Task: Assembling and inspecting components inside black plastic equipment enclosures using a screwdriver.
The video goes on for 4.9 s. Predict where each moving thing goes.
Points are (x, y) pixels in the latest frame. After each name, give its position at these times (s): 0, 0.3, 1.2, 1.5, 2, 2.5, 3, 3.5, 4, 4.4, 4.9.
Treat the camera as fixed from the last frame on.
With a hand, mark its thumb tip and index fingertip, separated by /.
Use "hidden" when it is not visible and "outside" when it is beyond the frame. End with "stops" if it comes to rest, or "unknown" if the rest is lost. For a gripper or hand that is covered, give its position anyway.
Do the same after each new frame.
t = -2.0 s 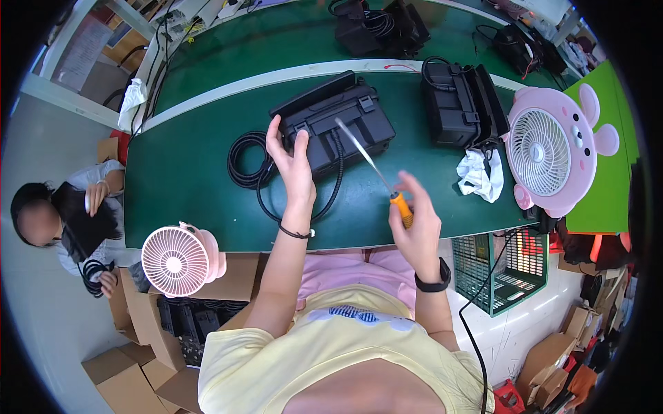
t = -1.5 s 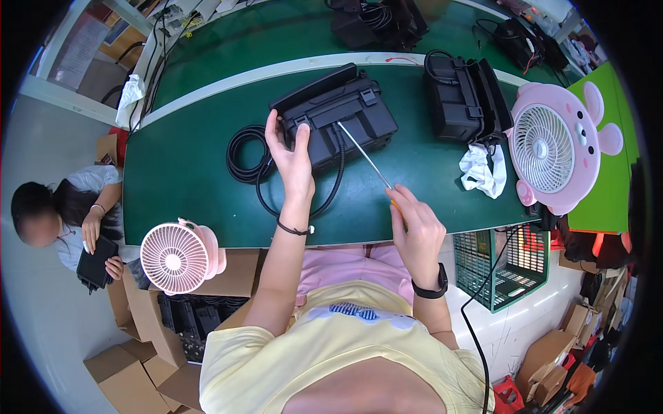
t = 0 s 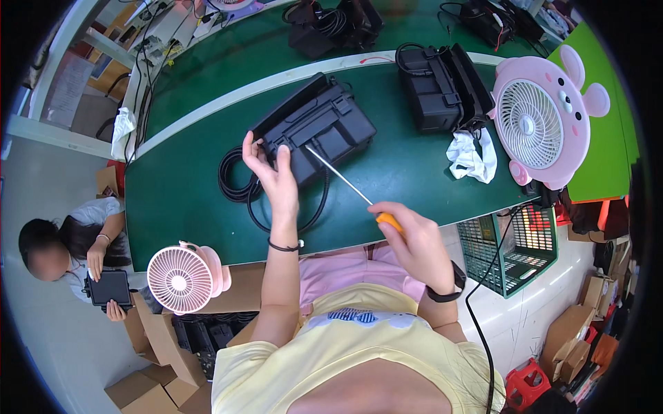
orange-handled screwdriver: (360, 195) (412, 154) (417, 130) (411, 134) (392, 147) (387, 144) (393, 143) (413, 149) (416, 152) (425, 152) (423, 146)
black plastic enclosure with cable: (316, 128) (322, 129) (322, 169) (309, 174) (188, 140) (195, 118) stops
black plastic enclosure with cable: (334, 27) (334, 27) (334, 27) (334, 27) (334, 27) (317, 24) (334, 56) (324, 129) (329, 150) (339, 151) (338, 151)
left hand: (284, 146)/(251, 132) (304, 135)/(284, 112) (358, 221)/(351, 172) (367, 208)/(375, 183) (240, 133)/(230, 109) (287, 59)/(290, 41) (342, 63)/(326, 61) (323, 147)/(315, 154) (359, 177)/(350, 140) (235, 173)/(206, 157) (327, 236)/(341, 224)
right hand: (385, 222)/(379, 205) (405, 193)/(410, 172) (384, 155)/(398, 147) (370, 166)/(388, 155) (379, 172)/(383, 170) (377, 169)/(381, 167) (380, 166)/(384, 163) (392, 166)/(397, 163) (381, 179)/(397, 173) (391, 180)/(404, 175) (390, 175)/(406, 172)

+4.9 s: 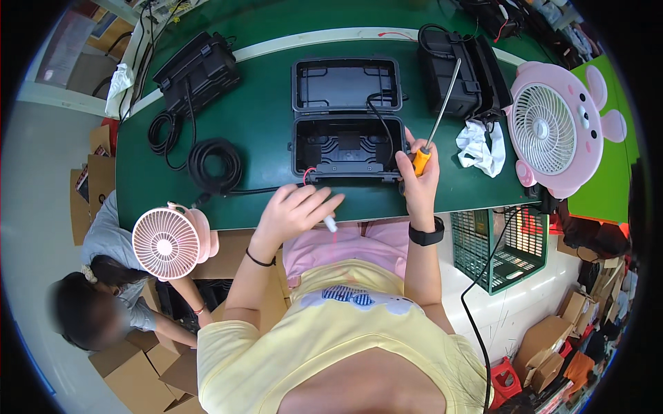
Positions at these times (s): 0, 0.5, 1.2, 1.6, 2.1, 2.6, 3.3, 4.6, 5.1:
orange-handled screwdriver: (434, 128) (431, 128) (430, 128) (429, 126) (431, 128) (431, 126) (430, 127) (452, 97) (437, 91)
left hand: (323, 208)/(339, 196) (312, 194)/(327, 183) (307, 186)/(323, 183) (305, 192)/(312, 186) (314, 198)/(325, 195) (281, 148)/(307, 110) (377, 191)/(394, 146) (356, 169)/(357, 145) (333, 164)/(291, 136)
right hand: (396, 153)/(413, 151) (395, 152)/(410, 153) (395, 155)/(409, 152) (394, 153)/(409, 152) (395, 154)/(409, 152) (395, 153)/(410, 152) (396, 152)/(410, 151) (409, 123)/(428, 126) (409, 121)/(425, 122)

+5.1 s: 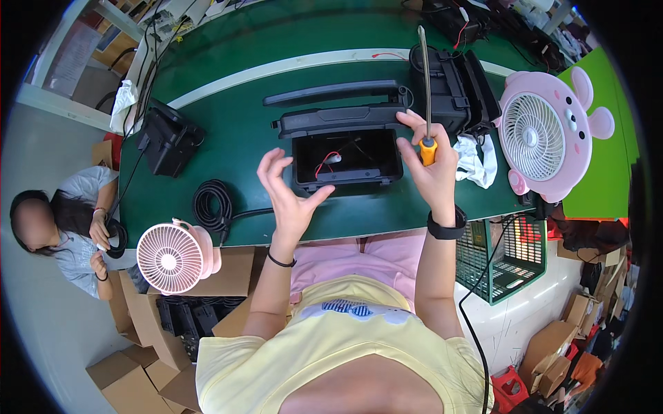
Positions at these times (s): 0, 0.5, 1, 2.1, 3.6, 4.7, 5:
orange-handled screwdriver: (428, 109) (403, 113) (404, 114) (389, 93) (366, 99) (354, 108) (375, 117)
black plastic enclosure with cable: (342, 135) (341, 129) (340, 127) (337, 124) (340, 101) (334, 104) (336, 104)
left hand: (331, 182)/(291, 156) (318, 164)/(296, 144) (320, 149)/(295, 127) (320, 147)/(297, 137) (314, 111)/(296, 89) (309, 128)/(303, 102) (318, 124)/(309, 100)
right hand: (402, 138)/(417, 138) (384, 150)/(405, 145) (386, 148)/(405, 144) (377, 125)/(393, 122) (362, 135)/(385, 87) (372, 137)/(378, 100) (375, 143)/(390, 119)

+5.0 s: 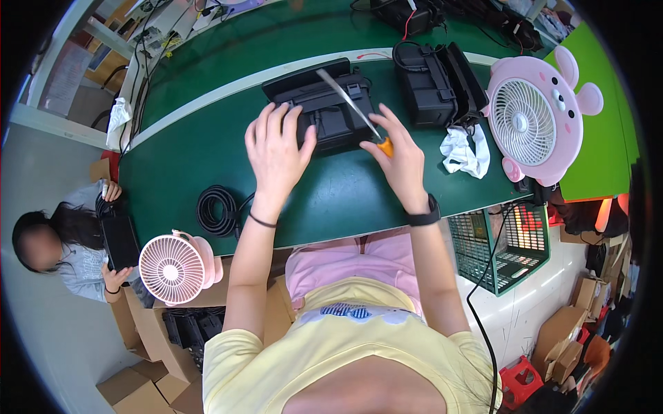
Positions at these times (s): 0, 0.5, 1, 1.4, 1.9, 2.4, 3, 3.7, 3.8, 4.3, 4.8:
orange-handled screwdriver: (363, 117) (376, 156) (354, 150) (348, 152) (353, 173) (344, 184) (373, 181) (438, 153) (438, 154) (441, 130) (429, 146)
black plastic enclosure with cable: (323, 108) (323, 103) (323, 101) (321, 100) (322, 100) (322, 100) (318, 119) (326, 162) (323, 162) (186, 120) (178, 124)
left hand: (307, 128)/(296, 106) (328, 90)/(319, 72) (300, 79)/(305, 80) (296, 80)/(304, 81) (297, 84)/(304, 81) (299, 87)/(304, 83) (281, 106)/(295, 100) (379, 218)/(379, 196) (373, 207)/(388, 196) (237, 133)/(224, 108) (356, 62)/(364, 45)
right hand: (365, 142)/(377, 117) (388, 193)/(388, 159) (375, 187)/(364, 156) (367, 190)/(360, 161) (360, 197)/(354, 167) (346, 208)/(344, 175) (373, 217)/(371, 180) (391, 168)/(413, 165) (389, 169)/(411, 165) (416, 153)/(425, 152) (403, 166)/(409, 164)

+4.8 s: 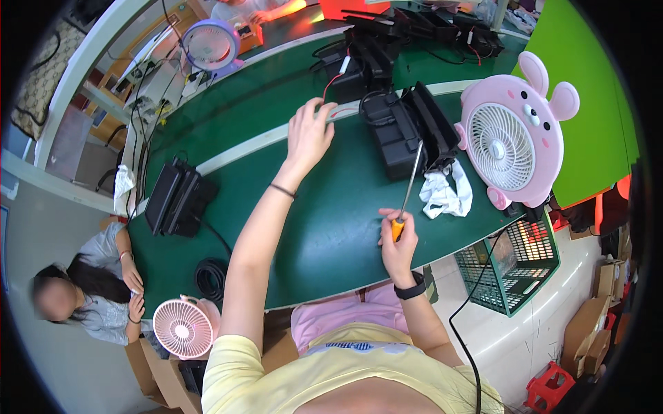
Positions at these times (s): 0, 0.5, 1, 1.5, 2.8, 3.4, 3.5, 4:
orange-handled screwdriver: (407, 196) (394, 200) (396, 197) (396, 204) (388, 226) (386, 226) (386, 225) (378, 208)
black plastic enclosure with cable: (354, 67) (348, 62) (298, 115) (279, 214) (302, 238) (295, 247) stops
left hand: (328, 124)/(332, 105) (337, 89)/(337, 86) (315, 145)/(304, 140) (291, 209)/(284, 206) (275, 296)/(284, 280) (313, 291)/(328, 283) (313, 291)/(327, 282) (289, 276)/(278, 274)
right hand: (385, 219)/(390, 217) (378, 223)/(383, 219) (380, 220)/(384, 216) (379, 215)/(383, 210) (365, 251)/(376, 241) (365, 249)/(376, 239) (365, 248)/(376, 239) (356, 233)/(365, 224)

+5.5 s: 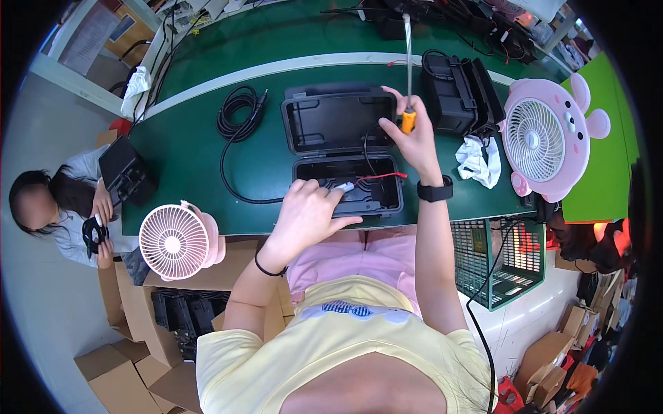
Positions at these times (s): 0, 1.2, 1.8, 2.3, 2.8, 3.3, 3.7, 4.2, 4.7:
orange-handled screwdriver: (409, 88) (428, 142) (433, 143) (441, 157) (431, 112) (425, 106) (423, 112) (426, 115) (419, 118)
black plastic enclosure with cable: (344, 153) (342, 148) (346, 142) (344, 141) (355, 117) (354, 120) (355, 125) (353, 126) (346, 139)
left hand: (357, 219)/(340, 191) (325, 169)/(298, 164) (316, 180)/(305, 152) (309, 146)/(290, 128) (321, 151)/(318, 138) (332, 130)/(310, 111) (330, 134)/(310, 116) (326, 101)/(313, 91) (310, 132)/(305, 127)
right hand: (384, 121)/(403, 113) (398, 153)/(407, 162) (401, 151)/(410, 161) (407, 164)/(414, 172) (399, 126)/(413, 130) (398, 123)/(413, 123) (391, 142)/(413, 134) (392, 142)/(413, 136) (389, 143)/(409, 140)

